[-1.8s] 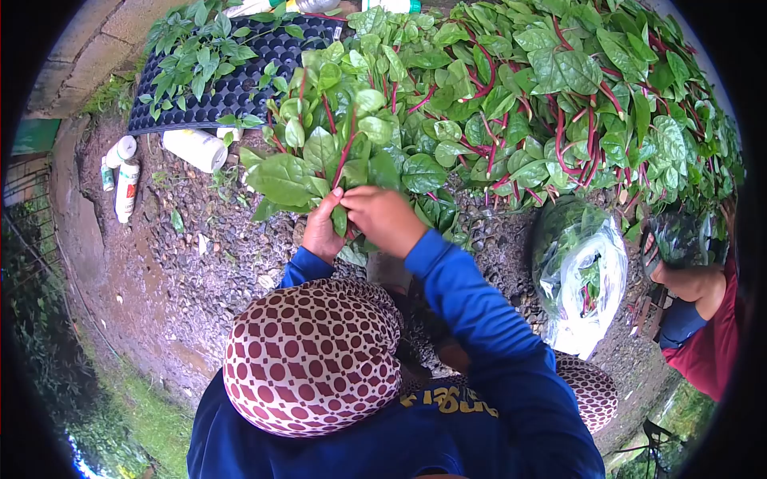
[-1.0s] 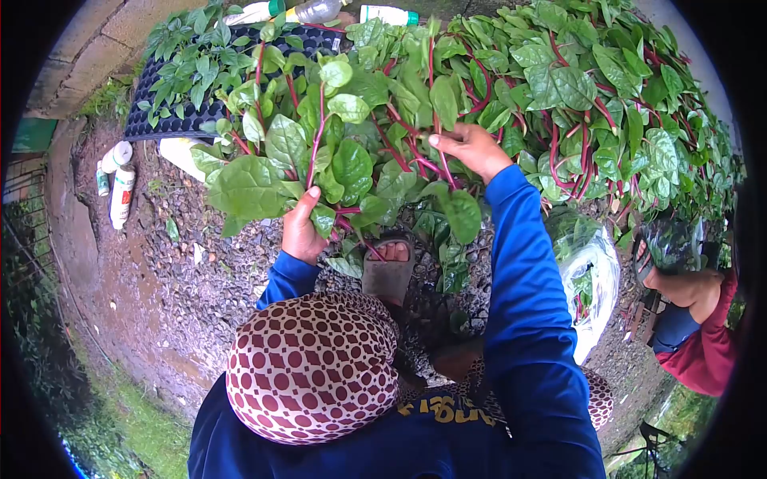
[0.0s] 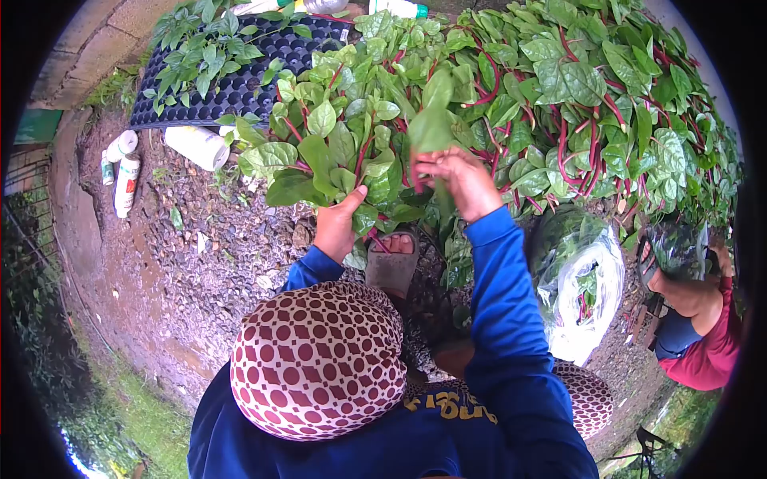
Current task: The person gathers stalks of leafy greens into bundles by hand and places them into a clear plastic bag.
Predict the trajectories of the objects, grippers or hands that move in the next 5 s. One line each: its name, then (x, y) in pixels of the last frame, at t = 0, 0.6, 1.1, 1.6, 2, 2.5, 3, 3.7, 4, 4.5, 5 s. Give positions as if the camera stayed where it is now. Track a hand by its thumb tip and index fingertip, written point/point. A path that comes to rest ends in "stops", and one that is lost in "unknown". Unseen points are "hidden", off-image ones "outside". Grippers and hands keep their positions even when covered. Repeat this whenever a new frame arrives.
bundle of red-stemmed leafy greens: (330, 156) (323, 157) (323, 159) (328, 156) (334, 151) (335, 157) (328, 153) (332, 153) (336, 155) (373, 145) (456, 146)
left hand: (362, 189)/(354, 173) (351, 196)/(348, 184) (351, 190)/(358, 185) (351, 188)/(346, 178) (349, 179)/(357, 191) (355, 181)/(349, 178) (356, 181)/(351, 175) (373, 188)/(365, 176) (379, 191)/(370, 181) (404, 214)/(396, 207) (453, 269)/(451, 205)
right hand: (439, 159)/(433, 154) (336, 200)/(334, 196) (355, 187)/(355, 177) (424, 143)/(433, 142) (365, 207)/(367, 202) (453, 167)/(449, 161) (504, 157)/(497, 142) (432, 160)/(432, 153) (426, 174)/(436, 168) (383, 201)/(403, 178) (472, 212)/(471, 191)

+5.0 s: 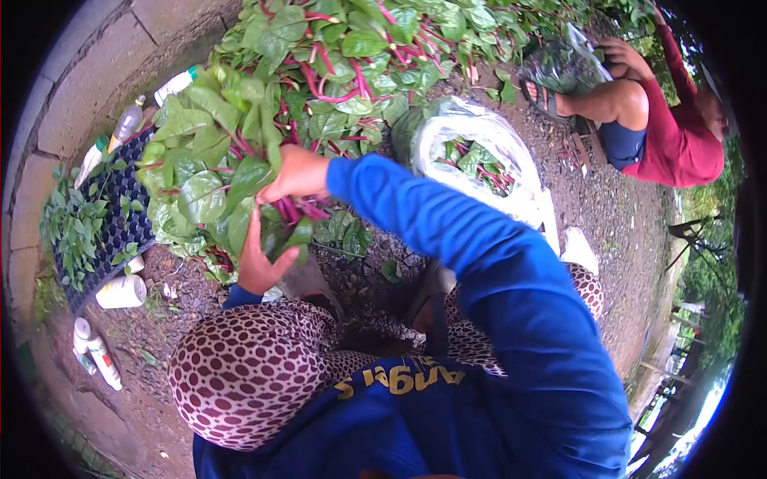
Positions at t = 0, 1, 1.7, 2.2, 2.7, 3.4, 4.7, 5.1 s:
bundle of red-stemmed leafy greens: (222, 168) (447, 147) (473, 140) (434, 181) stops
bundle of red-stemmed leafy greens: hidden hidden hidden hidden hidden (177, 207) (150, 249) (155, 243)
clear plastic bag: (473, 162) (485, 153) (462, 145) (446, 161) stops
left hand: (296, 250)/(257, 207) (414, 61)/(419, 64) (381, 49)/(355, 16) (223, 287)/(229, 289) (194, 228)/(186, 233) (158, 264)/(157, 261) (154, 279)/(178, 261) (164, 261)/(185, 240)
right hand: (265, 201)/(259, 185) (485, 185)/(483, 164) (491, 193)/(486, 155) (263, 202)/(265, 197) (194, 222)/(188, 214) (203, 228)/(206, 211) (241, 201)/(248, 201) (187, 275)/(191, 267)

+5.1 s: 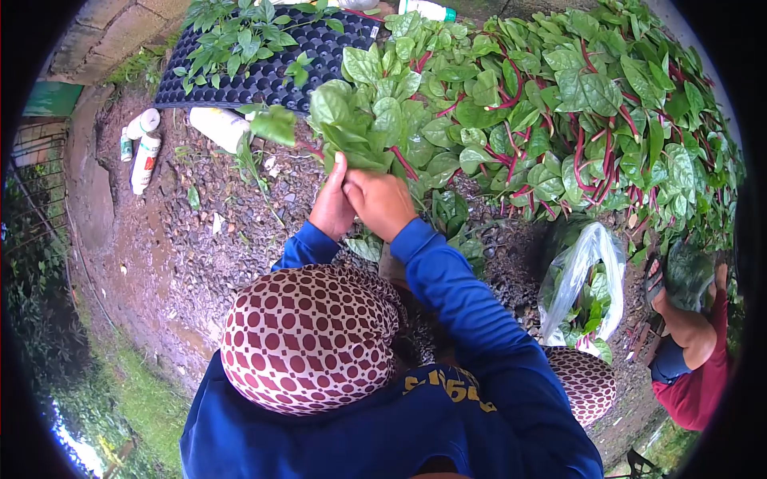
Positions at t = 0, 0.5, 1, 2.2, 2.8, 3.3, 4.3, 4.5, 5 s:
bundle of red-stemmed leafy greens: (336, 129) (319, 126) (274, 136) (229, 145) (339, 130) (364, 105) (324, 135) (342, 124) (324, 143)
left hand: (332, 154)/(363, 152) (319, 156)/(343, 159) (294, 148)/(308, 145) (257, 149)/(271, 156) (357, 169)/(352, 166) (377, 151)/(377, 157) (354, 173)/(354, 173) (367, 166)/(372, 168) (365, 176)/(376, 174)
right hand: (348, 188)/(352, 183) (371, 177)/(369, 168) (364, 212)/(365, 193) (372, 244)/(368, 215) (417, 142)/(425, 148) (435, 151)/(441, 147) (397, 173)/(408, 172) (369, 188)/(380, 175) (425, 137)/(429, 116)

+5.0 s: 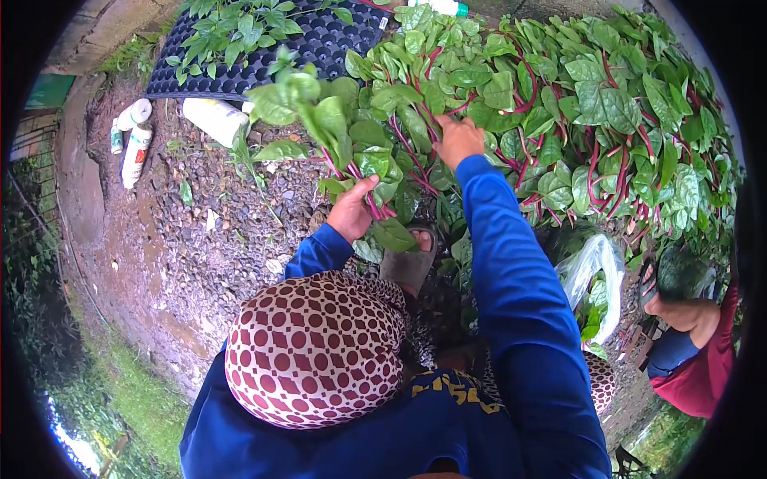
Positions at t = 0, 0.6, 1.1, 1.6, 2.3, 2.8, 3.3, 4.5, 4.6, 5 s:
bundle of red-stemmed leafy greens: (330, 141) (333, 153) (338, 151) (343, 148) (317, 143) (304, 156) (314, 154) (704, 339) (701, 366) (666, 366)
clear plastic bag: (588, 285) (588, 285) (588, 285) (588, 285) (588, 285) (588, 285) (588, 285) (588, 285) (588, 285) (573, 298)
left hand: (373, 178)/(384, 175) (365, 186)/(375, 179) (375, 186)/(378, 182) (379, 185)/(382, 181) (331, 187)/(349, 176) (317, 186)/(339, 170) (331, 175)/(352, 166) (693, 351)/(706, 321) (692, 392)/(696, 384) (597, 286)/(628, 254)
right hand: (435, 137)/(440, 115) (484, 144)/(488, 139) (463, 173)/(476, 172) (438, 174)/(465, 163) (432, 155)/(433, 157) (418, 163)/(428, 164) (383, 221)/(405, 176) unknown

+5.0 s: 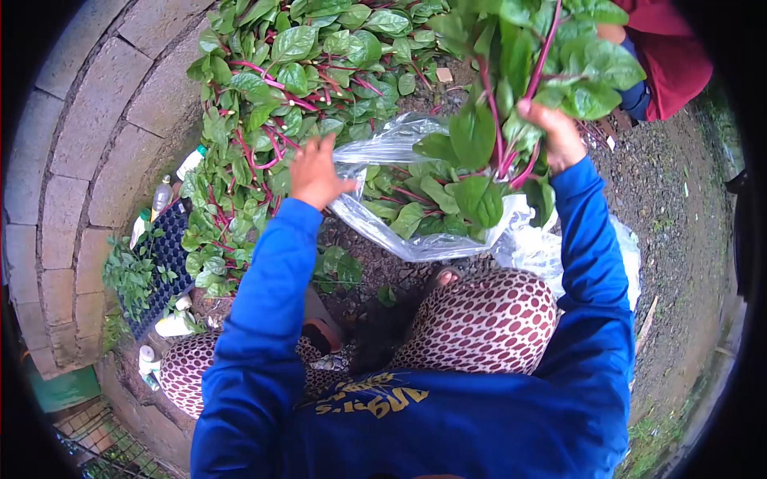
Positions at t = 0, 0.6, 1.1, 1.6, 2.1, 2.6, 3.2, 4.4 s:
bundle of red-stemmed leafy greens: (521, 90) (433, 149) (421, 166) (417, 159) stops
bundle of red-stemmed leafy greens: hidden hidden hidden (221, 284) (220, 296) (228, 315) (235, 332) (209, 314)
clear plastic bag: (419, 192) (423, 162) stops
left hand: (351, 181)/(330, 136) (374, 102)/(382, 103) (215, 308)/(217, 315) (243, 298)/(247, 300) (237, 308)/(239, 304) (247, 316)/(248, 311) (241, 339)/(243, 333) (211, 333)/(220, 315)
right hand: (520, 103)/(507, 99) (470, 153)/(464, 135) (451, 171)/(432, 147) (255, 287)/(268, 288) (240, 274)/(246, 276) (251, 326)/(248, 317) (241, 285)/(242, 284) (235, 323)/(240, 314)

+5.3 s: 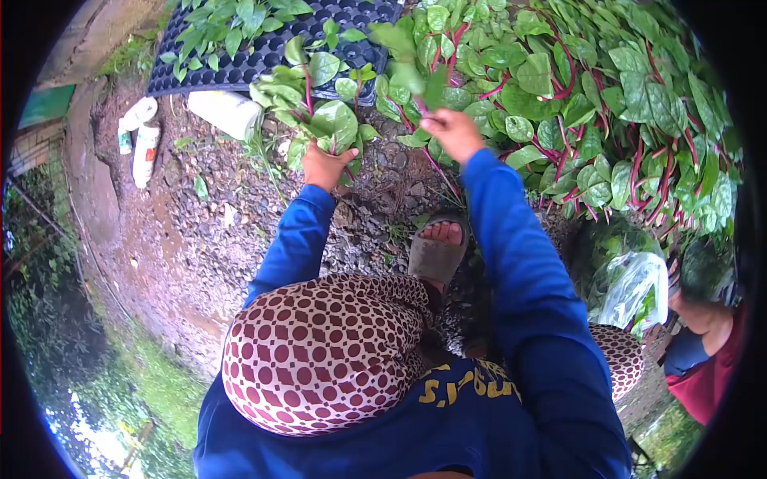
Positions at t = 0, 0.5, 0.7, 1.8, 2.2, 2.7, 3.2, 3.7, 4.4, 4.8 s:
bundle of red-stemmed leafy greens: (318, 114) (327, 117) (328, 117) (323, 115) (324, 125) (244, 176) (307, 136) (338, 135) (357, 142) (365, 141)
left hand: (351, 151)/(318, 143) (357, 166)/(318, 148) (364, 167)/(323, 149) (351, 162)/(329, 153) (346, 155)/(346, 152) (274, 194)/(275, 194) (334, 186)/(331, 188) (363, 177)/(357, 165) (390, 186)/(388, 186) (386, 179)/(399, 175)
right hand: (422, 126)/(428, 126) (443, 188)/(461, 184) (444, 185)/(457, 182) (435, 130)/(449, 129) (401, 143)/(409, 150) (355, 161)/(349, 156) (334, 165)/(345, 150) (426, 91)/(445, 57) (432, 161)/(437, 145) (408, 207)/(412, 196)

